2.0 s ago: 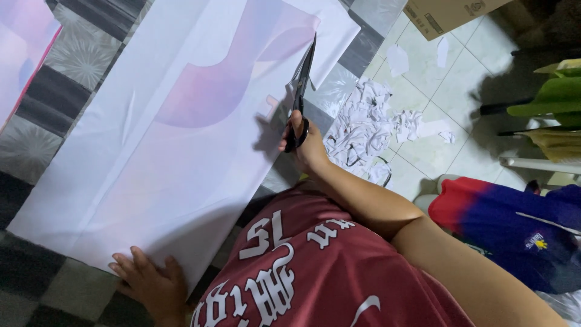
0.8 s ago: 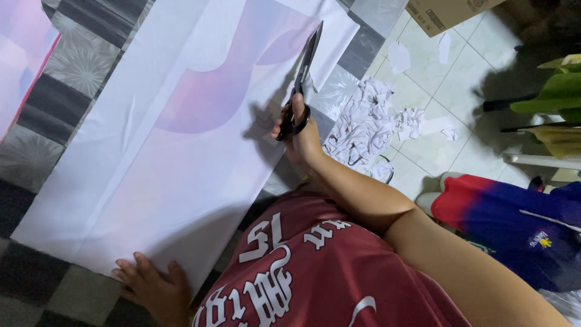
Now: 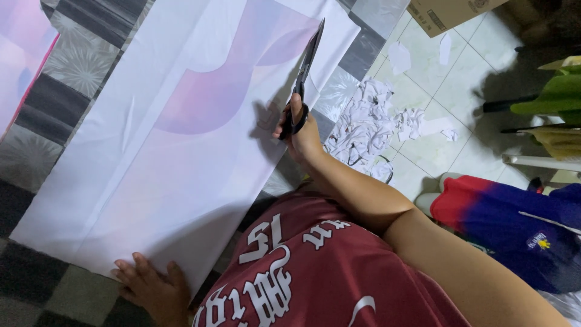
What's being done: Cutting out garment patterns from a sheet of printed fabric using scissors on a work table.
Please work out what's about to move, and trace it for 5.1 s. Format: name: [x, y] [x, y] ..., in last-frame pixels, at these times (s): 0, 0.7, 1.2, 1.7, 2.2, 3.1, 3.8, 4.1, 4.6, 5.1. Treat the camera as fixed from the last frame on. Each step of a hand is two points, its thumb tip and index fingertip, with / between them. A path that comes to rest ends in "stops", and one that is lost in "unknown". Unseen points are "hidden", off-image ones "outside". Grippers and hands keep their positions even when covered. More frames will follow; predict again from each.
black tailor's scissors: [300, 86] [307, 74] [318, 56] [354, 33] [442, 46] [388, 44] [369, 34] [370, 33] [374, 34] [357, 26]
white fabric with pink and purple print: [189, 141] [189, 141] [189, 141] [189, 141] [189, 141] [199, 150] [202, 151] stops
left hand: [169, 262]/[135, 255] [170, 262]/[136, 254] [171, 262]/[136, 254] [175, 264]/[134, 259] [292, 151]/[261, 134] [314, 62]/[312, 61] [314, 62]/[312, 63] [312, 80]/[304, 76] [270, 178]/[245, 178] [267, 181]/[240, 184]
right hand: [296, 96]/[286, 112] [305, 82]/[294, 100] [317, 64]/[306, 84] [342, 75]/[352, 56] [442, 86]/[448, 61] [413, 56]/[409, 64] [394, 48]/[395, 52] [395, 49]/[400, 51] [401, 51]/[409, 50] [385, 42]/[393, 43]

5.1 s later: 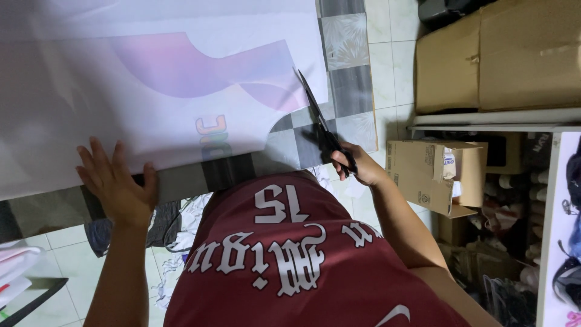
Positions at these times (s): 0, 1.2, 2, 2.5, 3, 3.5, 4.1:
black tailor's scissors: [324, 125] [315, 109] [310, 93] [304, 78] [301, 68] [298, 54] [323, 29]
right hand: [330, 152]/[337, 160] [320, 137]/[327, 142] [313, 117]/[318, 124] [306, 101]/[309, 111] [305, 88]/[306, 96] [300, 70]/[305, 85] [315, 60]/[328, 59]

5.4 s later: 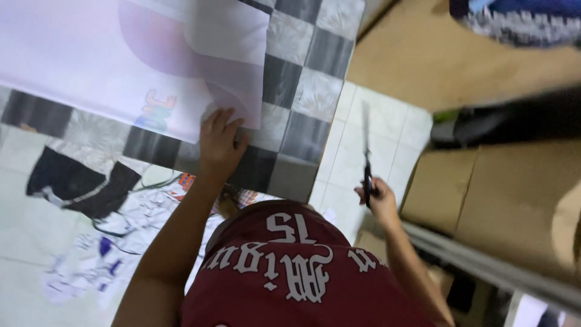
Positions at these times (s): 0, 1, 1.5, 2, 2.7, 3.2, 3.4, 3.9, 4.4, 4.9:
black tailor's scissors: [367, 163] [329, 113] [322, 78] [309, 68] [303, 71] [301, 71] [302, 71] [302, 71] [292, 68] [283, 67]
white fabric with pink and purple print: [127, 55] [182, 87] [190, 80] stops
left hand: [247, 131]/[242, 118] [255, 121]/[254, 125] [271, 122]/[262, 120] stops
right hand: [354, 190]/[363, 187] [338, 123]/[348, 132] [336, 84]/[347, 93] [323, 73]/[336, 81] [319, 75]/[325, 83] [317, 73]/[322, 83] [318, 73]/[322, 83] [317, 78]/[333, 82] [308, 75]/[318, 83] [297, 75]/[314, 82]

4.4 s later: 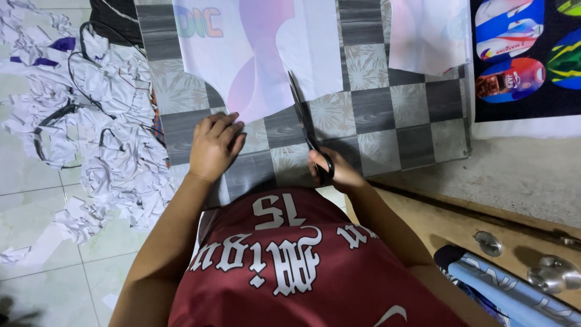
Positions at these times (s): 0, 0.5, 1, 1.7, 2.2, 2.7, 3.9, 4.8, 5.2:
black tailor's scissors: [309, 133] [304, 123] [301, 114] [297, 106] [293, 95] [288, 94] [260, 86] [247, 73] [244, 70]
left hand: [244, 133]/[241, 125] [242, 132]/[240, 125] [242, 132]/[239, 124] [242, 131]/[239, 123] [241, 130]/[239, 122] [241, 130]/[239, 123] [191, 97]/[190, 64] [193, 102]/[185, 70] [190, 102]/[182, 70]
right hand: [310, 150]/[310, 164] [303, 138]/[307, 159] [301, 129]/[302, 147] [295, 123]/[302, 135] [292, 109]/[296, 125] [286, 106]/[288, 122] [252, 92]/[251, 113] [236, 72]/[233, 95] [233, 68]/[229, 92]

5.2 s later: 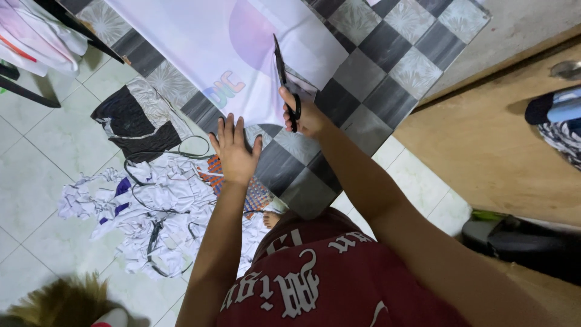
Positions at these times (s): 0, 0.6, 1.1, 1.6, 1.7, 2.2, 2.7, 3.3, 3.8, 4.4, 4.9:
black tailor's scissors: [284, 84] [269, 86] [258, 82] [259, 78] [261, 80] [252, 60] [238, 51] [233, 47] [239, 30] [255, 16] [278, 19]
left hand: [260, 138]/[242, 120] [238, 139]/[224, 113] [182, 75]/[164, 41] [182, 73]/[161, 35] [182, 71]/[160, 33] [182, 70]/[162, 32] [161, 40]/outside [143, 21]/outside [141, 18]/outside [143, 20]/outside [144, 22]/outside
right hand: [279, 87]/[283, 108] [266, 93]/[267, 114] [255, 88]/[257, 109] [256, 90]/[258, 105] [255, 91]/[258, 106] [245, 66]/[245, 90] [229, 59]/[225, 79] [223, 50]/[217, 78] [231, 35]/[223, 64] [249, 17]/[245, 45] [270, 19]/[271, 45]

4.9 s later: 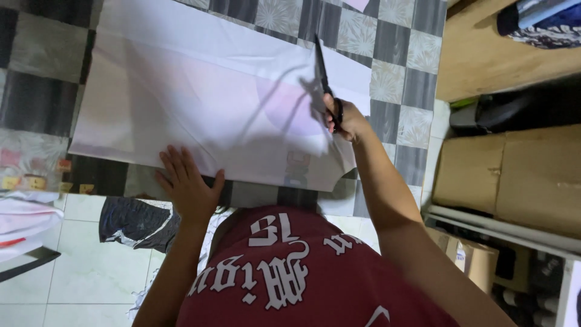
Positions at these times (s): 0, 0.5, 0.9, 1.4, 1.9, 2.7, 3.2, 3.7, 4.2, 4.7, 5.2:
black tailor's scissors: [327, 88] [360, 78] [450, 159] [460, 141] [470, 124] [411, 96] [376, 92] [364, 96] [363, 98] [359, 96] [347, 93]
white fabric with pink and purple print: [216, 102] [216, 102] [211, 115] [274, 137] stops
white fabric offcut: [350, 82] [348, 93] [430, 159] hidden hidden hidden hidden hidden hidden hidden hidden
left hand: [224, 168]/[183, 148] [249, 176]/[212, 159] [353, 173]/[347, 150] [381, 165]/[375, 144] [389, 158]/[371, 149] [394, 149]/[387, 153] [396, 144]/[389, 146] [395, 144]/[387, 146] stops
right hand: [325, 93]/[327, 111] [367, 110]/[377, 98] [439, 183]/[448, 177] [443, 211]/[448, 209] [467, 147]/[471, 145] [429, 107]/[427, 104] [390, 94]/[388, 100] [376, 101]/[376, 107] [375, 102]/[375, 109] [372, 100]/[373, 105] [358, 98]/[360, 103]

